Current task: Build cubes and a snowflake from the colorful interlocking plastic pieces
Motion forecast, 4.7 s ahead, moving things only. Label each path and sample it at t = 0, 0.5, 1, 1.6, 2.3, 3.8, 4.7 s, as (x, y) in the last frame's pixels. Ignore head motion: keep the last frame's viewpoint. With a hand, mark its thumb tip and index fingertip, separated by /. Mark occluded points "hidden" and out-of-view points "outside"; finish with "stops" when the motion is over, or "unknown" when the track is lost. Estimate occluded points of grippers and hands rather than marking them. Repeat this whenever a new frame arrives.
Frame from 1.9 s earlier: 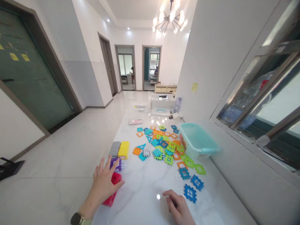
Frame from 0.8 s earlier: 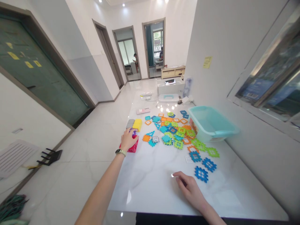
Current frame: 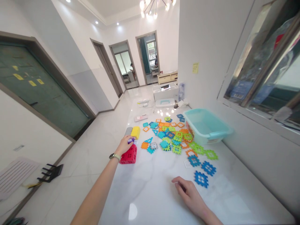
gray tile with white window: (154, 146) (154, 146) (154, 146) (165, 158) (153, 146) (156, 142) (164, 151)
dark blue square tile: (201, 179) (201, 179) (201, 177) (185, 155) (187, 138) (169, 164) (169, 164)
left hand: (132, 142)/(135, 139) (136, 141)/(138, 136) (157, 150)/(159, 145) (165, 163)/(165, 158) (159, 151)/(152, 140) (161, 153)/(160, 148) unknown
right hand: (176, 183)/(172, 185) (176, 182)/(172, 184) (204, 184)/(200, 174) (185, 159)/(179, 153) (189, 141)/(187, 138) (153, 129)/(154, 130) (166, 145)/(166, 147)

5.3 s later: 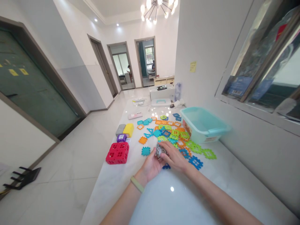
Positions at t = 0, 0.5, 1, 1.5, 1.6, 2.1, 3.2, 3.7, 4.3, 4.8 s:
gray block box: (120, 129) (121, 129) (121, 128) (120, 128) (120, 128) (122, 121) (161, 155) stops
gray tile with white window: (160, 151) (165, 154) (166, 151) (166, 152) (166, 152) (166, 153) hidden hidden hidden hidden
left hand: (156, 147)/(162, 147) (132, 127)/(132, 127) (121, 128)/(120, 127) (123, 130)/(122, 126) (122, 131)/(122, 126) (120, 124)/(119, 118) (151, 147)/(154, 150) stops
right hand: (160, 156)/(157, 145) (163, 153)/(159, 151) (167, 153)/(160, 147) (162, 151)/(161, 150) (163, 151)/(160, 149) (161, 152)/(162, 154) (163, 153)/(161, 149) (166, 150)/(164, 149) (170, 145)/(166, 142) (175, 146)/(168, 139)

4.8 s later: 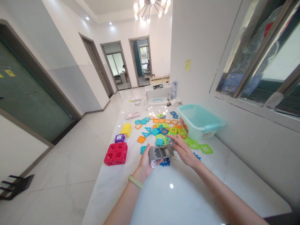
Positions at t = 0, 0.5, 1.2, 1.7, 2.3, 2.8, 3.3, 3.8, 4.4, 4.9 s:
gray block box: (161, 152) (156, 154) (158, 155) (159, 155) (157, 154) (155, 155) (160, 152) (161, 155) (163, 160) (163, 157)
left hand: (149, 145)/(154, 148) (151, 145)/(156, 149) (152, 145)/(156, 149) (152, 145)/(156, 149) (151, 145)/(155, 148) (151, 146)/(154, 149) (149, 144)/(152, 148) (150, 146)/(154, 149) (156, 152)/(159, 156) (154, 153)/(157, 146)
right hand: (174, 143)/(166, 136) (161, 151)/(156, 149) (162, 152)/(159, 150) (162, 154)/(160, 151) (163, 151)/(162, 153) (164, 152)/(158, 148) (170, 157)/(164, 141) (163, 159)/(162, 143) (169, 153)/(164, 155) (170, 146)/(166, 151)

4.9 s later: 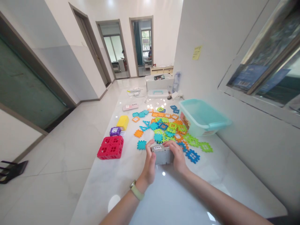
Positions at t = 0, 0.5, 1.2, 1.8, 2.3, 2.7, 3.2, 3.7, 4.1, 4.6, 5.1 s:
gray block box: (162, 155) (163, 154) (157, 146) (157, 146) (157, 150) (129, 185) (107, 165) (107, 162) stops
dark blue square tile: (163, 160) (163, 160) (163, 160) (163, 160) (163, 160) (163, 160) (163, 160) (163, 160) (167, 152) (171, 143) (178, 139)
teal square tile: (142, 145) (142, 145) (142, 145) (142, 145) (142, 145) (142, 145) (142, 145) (142, 145) (143, 145) (149, 148) (150, 149)
left hand: (153, 152)/(155, 143) (169, 166)/(162, 145) (151, 146)/(149, 138) (159, 151)/(151, 143) (159, 162)/(156, 148) (130, 196)/(131, 176) (107, 173)/(107, 159) (107, 169)/(104, 155) (147, 155)/(149, 143) (150, 152)/(153, 144) (151, 153)/(153, 143)
right hand: (170, 144)/(165, 148) (169, 139)/(160, 141) (165, 148)/(163, 133) (163, 149)/(163, 136) (159, 156)/(158, 141) (148, 205)/(137, 174) (150, 178)/(145, 159) (154, 170)/(147, 166) (165, 156)/(161, 152) (173, 137)/(166, 137) (174, 139)/(172, 132)

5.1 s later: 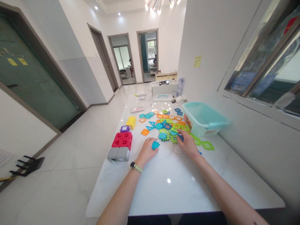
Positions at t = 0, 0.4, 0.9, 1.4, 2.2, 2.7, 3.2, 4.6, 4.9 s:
dark blue square tile: (180, 137) (186, 144) (186, 144) (186, 144) (186, 144) hidden hidden hidden hidden
teal square tile: (155, 145) (157, 148) (158, 150) (159, 152) (157, 151) (158, 157) (160, 159) stops
teal square tile: (163, 136) (162, 136) (170, 138) (164, 145) (164, 150) (161, 149) (159, 150) stops
left hand: (156, 149)/(158, 140) (155, 152)/(160, 142) (157, 156)/(161, 143) (162, 160)/(163, 143) (160, 158)/(162, 145) (161, 154)/(162, 153) (158, 152)/(161, 149) (163, 168)/(164, 143) (163, 169)/(161, 141)
right hand: (177, 136)/(175, 130) (165, 144)/(162, 137) (173, 137)/(171, 135) (166, 145)/(164, 142) (168, 155)/(164, 149) (172, 143)/(169, 139) (176, 140)/(173, 135) (169, 154)/(165, 145) (169, 154)/(163, 144)

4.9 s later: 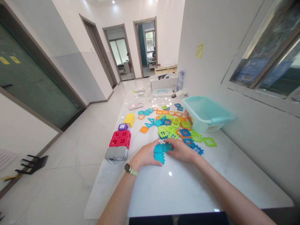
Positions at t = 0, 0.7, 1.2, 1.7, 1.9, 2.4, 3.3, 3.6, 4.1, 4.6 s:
teal square tile: (159, 158) (165, 152) (164, 155) (162, 157) (159, 161) (160, 163) hidden hidden hidden hidden
teal square tile: (167, 148) (152, 148) hidden hidden hidden hidden hidden hidden hidden hidden
teal square tile: (158, 122) (158, 122) (157, 124) (159, 122) (167, 139) (171, 150) (160, 158) (163, 163) (163, 159) (166, 160)
left hand: (163, 168)/(161, 139) (153, 152)/(156, 138) (166, 158)/(164, 148) (163, 160)/(161, 140) (160, 161)/(161, 141) (164, 159)/(164, 147) (158, 150)/(157, 140) (167, 159)/(164, 145) (167, 156)/(164, 145) (168, 155)/(166, 144)
right hand: (169, 152)/(163, 142) (172, 140)/(167, 138) (160, 127)/(158, 122) (160, 121)/(158, 119) (166, 132)/(163, 130) (172, 156)/(168, 148) (166, 148)/(164, 147) (158, 125)/(156, 123) (146, 115)/(147, 111) (140, 118)/(140, 114)

